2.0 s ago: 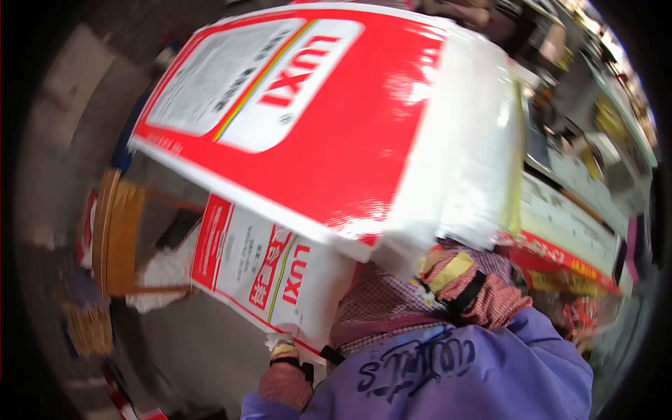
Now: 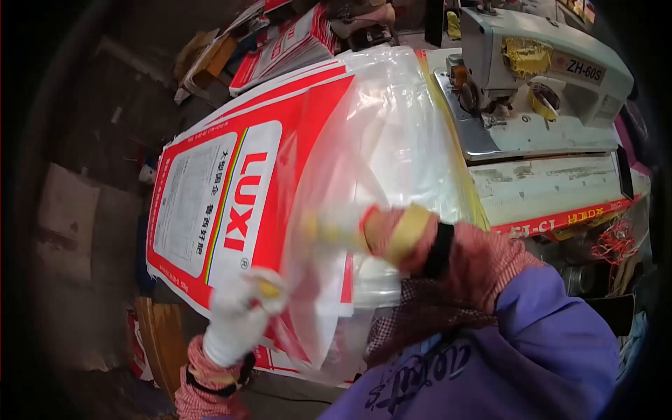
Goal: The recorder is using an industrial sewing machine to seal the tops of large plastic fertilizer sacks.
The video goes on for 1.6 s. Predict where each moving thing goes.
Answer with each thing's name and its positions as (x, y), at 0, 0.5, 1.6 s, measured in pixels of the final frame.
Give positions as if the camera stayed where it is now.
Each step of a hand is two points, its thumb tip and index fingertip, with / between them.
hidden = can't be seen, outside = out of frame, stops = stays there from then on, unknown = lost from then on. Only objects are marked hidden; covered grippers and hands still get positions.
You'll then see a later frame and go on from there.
red and white LUXI sack with clear liner: (257, 210) (273, 214) (285, 187)
left hand: (277, 296)/(278, 293) (325, 121)/(328, 98) outside
right hand: (323, 238)/(314, 236) (311, 130)/(309, 117) (445, 251)/(443, 232)

